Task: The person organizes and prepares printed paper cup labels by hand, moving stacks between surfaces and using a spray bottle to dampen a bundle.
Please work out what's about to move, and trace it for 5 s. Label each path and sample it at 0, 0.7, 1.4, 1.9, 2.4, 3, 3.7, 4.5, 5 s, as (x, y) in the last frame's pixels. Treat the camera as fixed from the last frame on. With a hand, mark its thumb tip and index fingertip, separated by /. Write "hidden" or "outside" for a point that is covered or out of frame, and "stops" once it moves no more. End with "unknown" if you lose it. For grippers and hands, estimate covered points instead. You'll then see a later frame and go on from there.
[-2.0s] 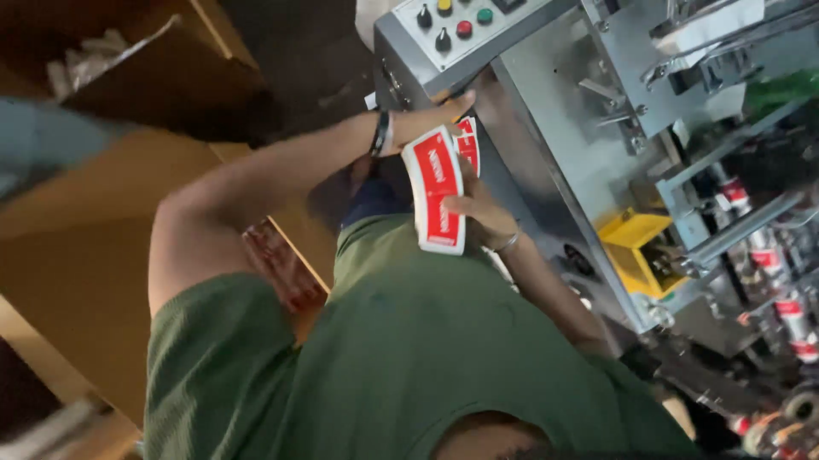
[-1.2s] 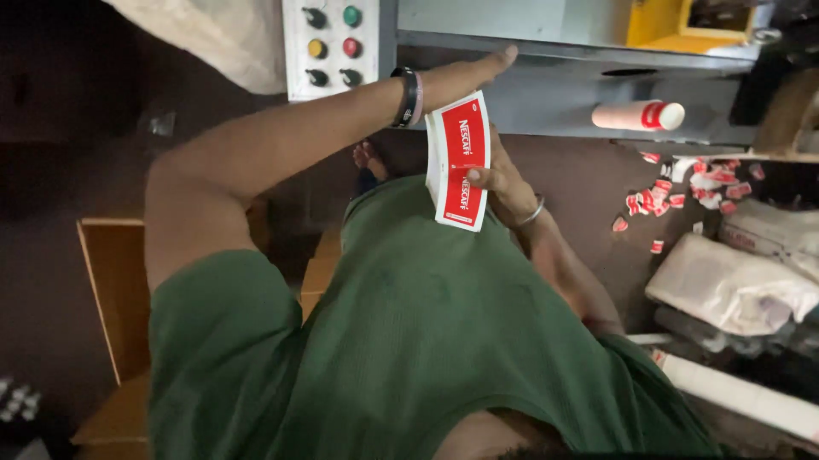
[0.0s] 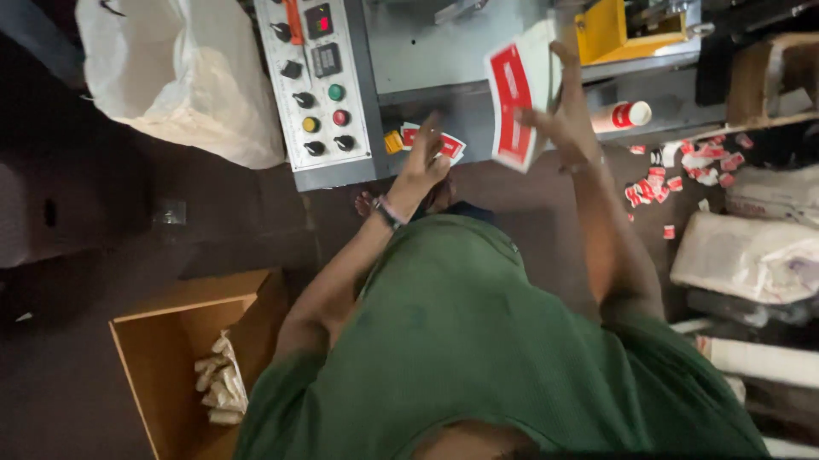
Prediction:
thick stack of red and white cup labels: (522, 100) (634, 191) outside outside outside outside outside outside outside
left hand: (446, 157)/(442, 125) (640, 207)/(610, 131) outside outside outside outside outside outside outside
right hand: (511, 120)/(555, 47) (640, 229)/(668, 160) outside outside outside outside outside outside outside

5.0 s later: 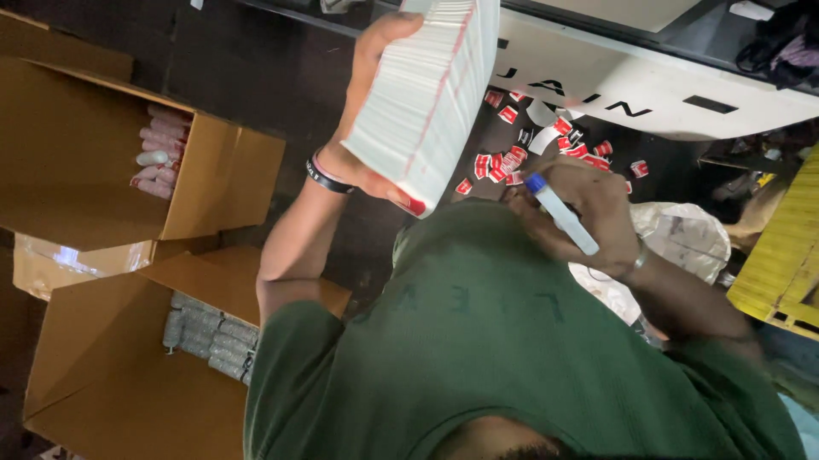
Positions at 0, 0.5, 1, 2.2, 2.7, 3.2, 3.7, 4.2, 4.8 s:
thick stack of red and white cup labels: (426, 102) (448, 115) (463, 137) (456, 68) (452, 76) (466, 67) (446, 79) (472, 78) (465, 72)
yellow spray bottle with white and blue nozzle: (555, 215) (558, 270) (577, 213) (553, 222) (568, 193) (509, 248) (569, 198) (600, 240) (558, 219)
left hand: (412, 201)/(408, 32) (417, 213)/(439, 67) (399, 235)/(454, 101) (357, 37)/outside (356, 66)/(404, 16) (372, 47)/(432, 3) (354, 65)/(393, 23) (476, 146)/(486, 106) (440, 136)/(485, 136)
right hand: (515, 219)/(522, 205) (513, 257)/(525, 241) (543, 215)/(548, 201) (507, 218)/(530, 220) (533, 180)/(547, 175) (474, 237)/(486, 226) (537, 181)/(551, 174) (555, 222)/(577, 214) (519, 218)/(536, 214)

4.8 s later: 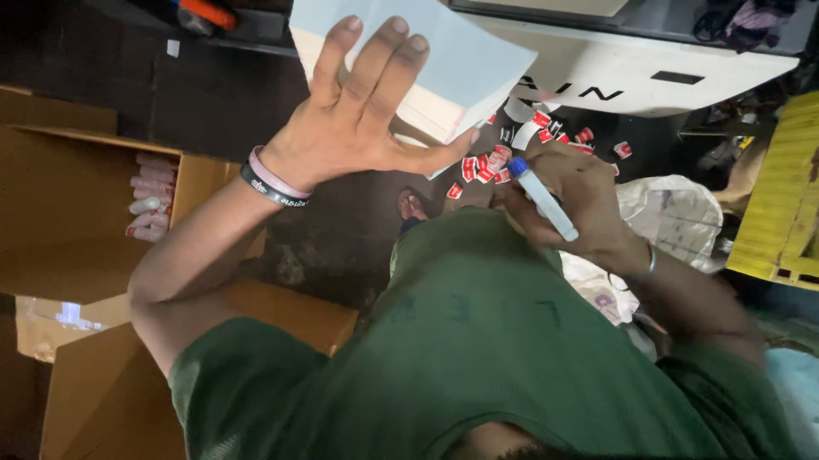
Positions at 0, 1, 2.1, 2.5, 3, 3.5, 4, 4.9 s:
thick stack of red and white cup labels: (429, 70) (438, 142) (461, 112) (467, 150) (389, 172) (257, 196) (149, 187) outside
yellow spray bottle with white and blue nozzle: (540, 199) (606, 213) (662, 125) outside hidden hidden hidden hidden
left hand: (415, 136)/(455, 127) (445, 242)/(403, 86) outside (446, 156)/(446, 118) (359, 173)/(382, 148) (232, 198)/(221, 152) (109, 191)/(96, 153) outside
right hand: (503, 203)/(518, 198) (547, 220)/(568, 199) (645, 116)/(653, 111) outside (552, 12)/outside (196, 184)/(171, 133) (53, 149)/(63, 151) outside

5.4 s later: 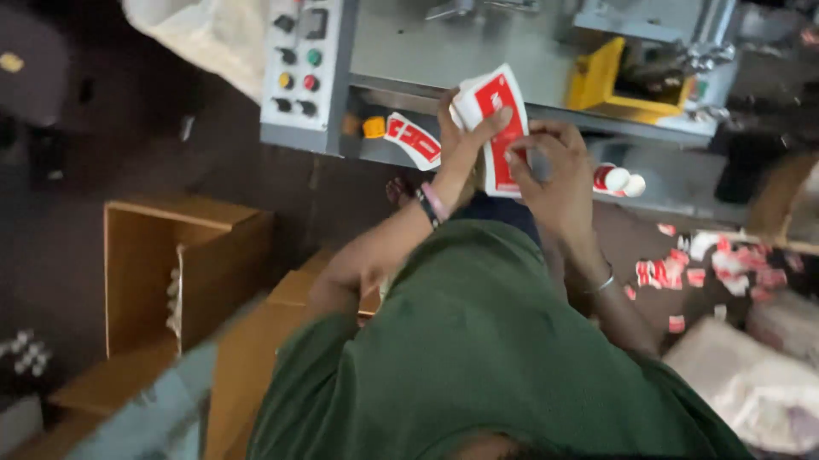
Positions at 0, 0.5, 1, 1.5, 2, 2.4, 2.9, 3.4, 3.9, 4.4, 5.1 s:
thick stack of red and white cup labels: (494, 128) (560, 35) (561, 31) (552, 43) (552, 43) (552, 43) (552, 43) (539, 28) stops
thin bundle of red and white cup labels: hidden hidden hidden (396, 2) (440, 16) outside (411, 53) (423, 35) (371, 15) (371, 15) hidden
left hand: (500, 113)/(463, 92) (568, 26)/(563, 33) (494, 53)/(489, 46) outside outside outside (418, 8)/(415, 29) (447, 62)/(473, 24) (491, 30)/outside (478, 11)/outside outside
right hand: (514, 160)/(524, 135) (557, 80)/(585, 39) (556, 71)/(580, 46) (385, 68)/(412, 45) (458, 81)/(468, 77) (443, 68)/(444, 48) (422, 102)/(439, 99) (532, 71)/(547, 52) (485, 84)/(503, 69) (451, 86)/(465, 84) (409, 95)/(421, 63)

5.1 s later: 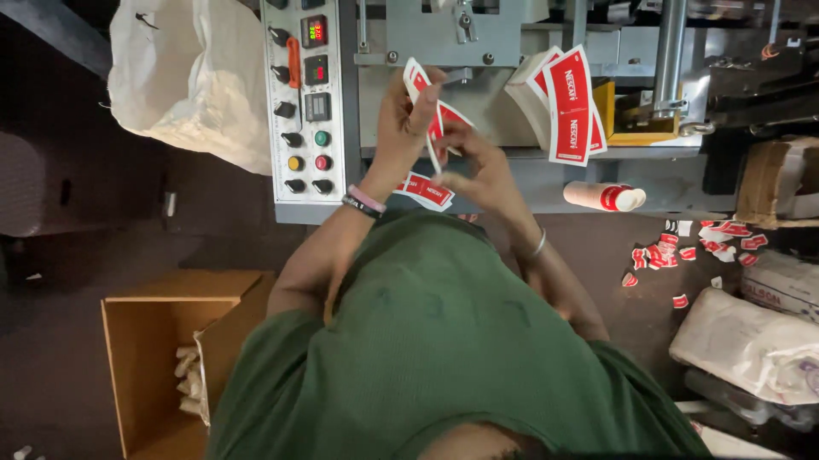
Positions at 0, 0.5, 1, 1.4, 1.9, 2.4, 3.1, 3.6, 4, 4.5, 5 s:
thin bundle of red and white cup labels: hidden hidden hidden (603, 73) (478, 119) (445, 94) (457, 116) (417, 103) stops
thin bundle of red and white cup labels: hidden hidden hidden hidden hidden hidden hidden hidden (591, 85) (492, 113) (453, 95)
left hand: (435, 89)/(434, 83) (445, 82)/(430, 53) (496, 149)/(480, 133) (513, 141)/(501, 84) (507, 119)/(504, 85) (444, 78)/(444, 53) (454, 100)/(452, 105) (496, 135)/(485, 122) (537, 132)/(527, 88) (535, 123)/(525, 64) (480, 75)/(474, 77)
right hand: (438, 171)/(445, 141) (452, 146)/(455, 128) (555, 143)/(579, 119) (570, 143)/(581, 124) (470, 177)/(483, 170) (458, 157)/(467, 140) (456, 163)/(464, 147) (555, 140)/(574, 123) (578, 141)/(593, 147) (489, 171)/(517, 172) (465, 151)/(479, 140)

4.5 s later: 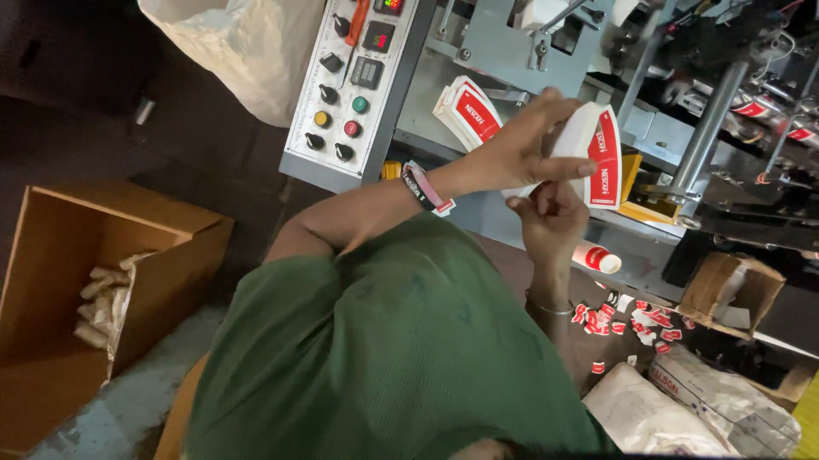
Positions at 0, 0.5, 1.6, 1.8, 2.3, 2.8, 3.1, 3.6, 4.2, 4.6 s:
thin bundle of red and white cup labels: (563, 147) (524, 117) (508, 128) (496, 110) (496, 110) (496, 110) hidden hidden hidden hidden
thin bundle of red and white cup labels: hidden hidden hidden hidden (571, 133) (554, 140) (522, 110) (495, 126) (471, 100) (478, 118)
left hand: (590, 170)/(593, 114) (548, 108)/(535, 108) (535, 131)/(526, 121) (547, 157)/(534, 142) (607, 155)/(608, 99) (581, 174)/(586, 126) (547, 105)/(526, 91) (532, 121)/(520, 108) (521, 173)/(578, 113) (467, 172)/(510, 138)
right hand: (514, 198)/(542, 208) (496, 172)/(514, 166) (535, 176)/(561, 154) (576, 189)/(599, 178) (528, 200)/(549, 187) (517, 181)/(530, 178) (495, 165)/(516, 160) (476, 187)/(499, 160) (517, 164)/(523, 146) (571, 187)/(596, 178)

